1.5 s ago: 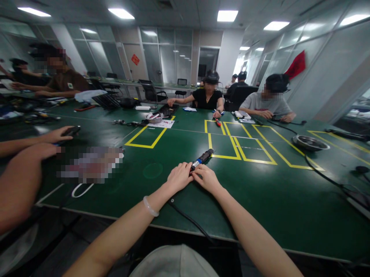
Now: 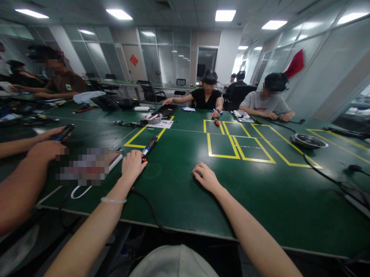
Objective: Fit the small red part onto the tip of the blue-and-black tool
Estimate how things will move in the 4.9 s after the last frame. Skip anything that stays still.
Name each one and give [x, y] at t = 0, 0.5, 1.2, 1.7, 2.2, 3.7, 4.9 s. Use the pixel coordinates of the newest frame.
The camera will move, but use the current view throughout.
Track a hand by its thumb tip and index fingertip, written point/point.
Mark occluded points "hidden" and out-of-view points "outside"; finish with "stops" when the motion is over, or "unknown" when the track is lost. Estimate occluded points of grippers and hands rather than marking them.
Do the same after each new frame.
blue-and-black electric screwdriver: [146, 151] [146, 151] [146, 151] [146, 151] [146, 151] [172, 154] [193, 161]
small red part: hidden [169, 161] [195, 168] [196, 169] [196, 169] [191, 171] [187, 172]
left hand: [146, 161]/[142, 156] [169, 158]/[171, 157] [195, 163]/[199, 160] [196, 169]/[196, 165] [196, 170]/[196, 168] [171, 167]/[168, 159] [188, 176]/[189, 164]
right hand: [195, 173]/[192, 174] [195, 172]/[192, 172] [198, 166]/[198, 169] [197, 168]/[196, 168] [197, 169]/[197, 170] [193, 171]/[195, 171] [189, 173]/[187, 174]

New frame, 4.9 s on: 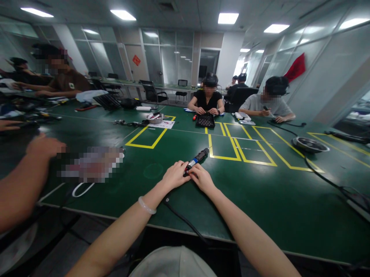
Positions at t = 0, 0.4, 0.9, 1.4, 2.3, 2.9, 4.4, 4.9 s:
blue-and-black electric screwdriver: [195, 162] [195, 161] [175, 152] [148, 149] [145, 150] stops
small red part: [188, 172] hidden hidden hidden [158, 156] hidden [198, 170] [197, 168]
left hand: [190, 177]/[190, 165] [191, 174]/[188, 168] [170, 166]/[166, 159] [146, 159]/[139, 154] [161, 157]/[160, 156] [204, 177]/[206, 164] [197, 171]/[197, 169] [184, 161]/[184, 157]
right hand: [191, 174]/[188, 175] [195, 173]/[191, 172] [198, 171]/[195, 171] [198, 172]/[195, 172] [198, 172]/[195, 172] [198, 170]/[198, 173] [198, 170]/[199, 170] [199, 169]/[200, 169]

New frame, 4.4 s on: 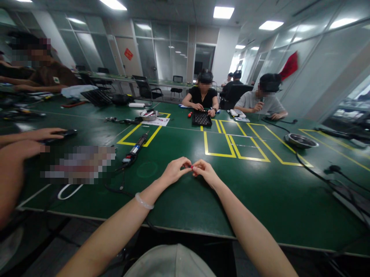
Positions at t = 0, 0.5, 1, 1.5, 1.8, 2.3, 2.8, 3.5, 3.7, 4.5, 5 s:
blue-and-black electric screwdriver: [136, 148] [136, 148] [137, 148] [144, 147] [168, 150] [191, 159] [192, 159] [183, 155] [168, 152] [135, 148] [137, 147]
small red part: [193, 168] [192, 165] [192, 166] [189, 169] [188, 168] [186, 170] [185, 171] hidden hidden [133, 159] [136, 154]
left hand: [192, 169]/[192, 167] [179, 159]/[178, 155] [140, 158]/[133, 155] [145, 159]/[139, 154] [165, 163]/[163, 153] [184, 174]/[186, 161] [186, 175]/[187, 161] [177, 169]/[175, 161] [164, 164]/[160, 157] [136, 160]/[129, 149] [140, 155]/[138, 154]
right hand: [193, 168]/[194, 168] [194, 166]/[195, 166] [194, 167]/[194, 165] [191, 170]/[190, 168] [191, 170]/[189, 168] [188, 172]/[187, 172] [187, 172]/[184, 172] [192, 170]/[189, 170] stops

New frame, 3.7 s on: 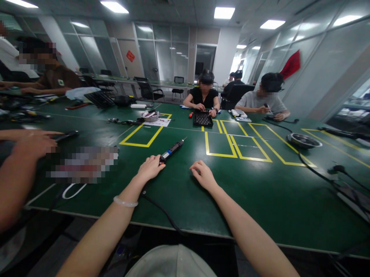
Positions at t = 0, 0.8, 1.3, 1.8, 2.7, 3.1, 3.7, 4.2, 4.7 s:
blue-and-black electric screwdriver: [169, 152] [137, 148] [139, 148] [139, 148] [139, 148] [139, 148] [134, 150] [158, 151] [188, 162]
small red part: hidden [135, 160] [138, 154] [155, 159] [191, 169] [189, 170] stops
left hand: [165, 164]/[161, 157] [138, 160]/[131, 150] [142, 156]/[140, 155] [194, 173]/[197, 162] [190, 168]/[195, 164] [152, 155]/[147, 147] [139, 160]/[133, 156] [161, 165]/[158, 156] [186, 176]/[188, 162]

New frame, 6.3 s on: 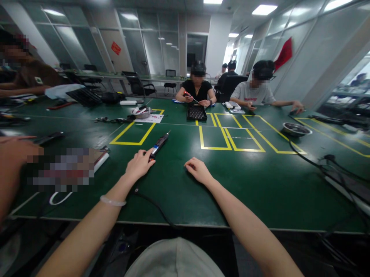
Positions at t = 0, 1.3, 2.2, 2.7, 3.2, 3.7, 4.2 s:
blue-and-black electric screwdriver: [157, 147] [130, 148] [130, 148] [132, 146] [137, 147] [171, 152] [183, 156]
small red part: hidden [166, 159] [184, 166] stops
left hand: [155, 160]/[154, 150] [167, 160]/[168, 160] [183, 166]/[189, 157] [138, 154]/[131, 146] [142, 160]/[135, 151] [171, 166]/[171, 153] [179, 172]/[182, 156]

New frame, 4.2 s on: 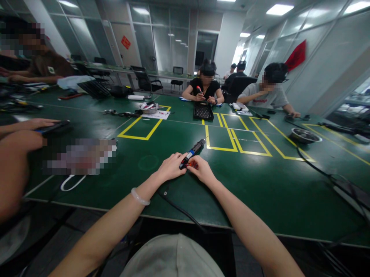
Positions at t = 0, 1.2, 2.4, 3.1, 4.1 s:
blue-and-black electric screwdriver: [191, 154] [193, 153] [162, 145] [141, 141] [140, 143]
small red part: [189, 163] [187, 165] [157, 155] [139, 152] [177, 157]
left hand: [185, 169]/[189, 154] [189, 170]/[190, 155] [160, 157]/[157, 146] [143, 153]/[136, 145] [178, 156]/[179, 157]
right hand: [188, 167]/[189, 165] [190, 166]/[187, 166] [195, 164]/[193, 165] stops

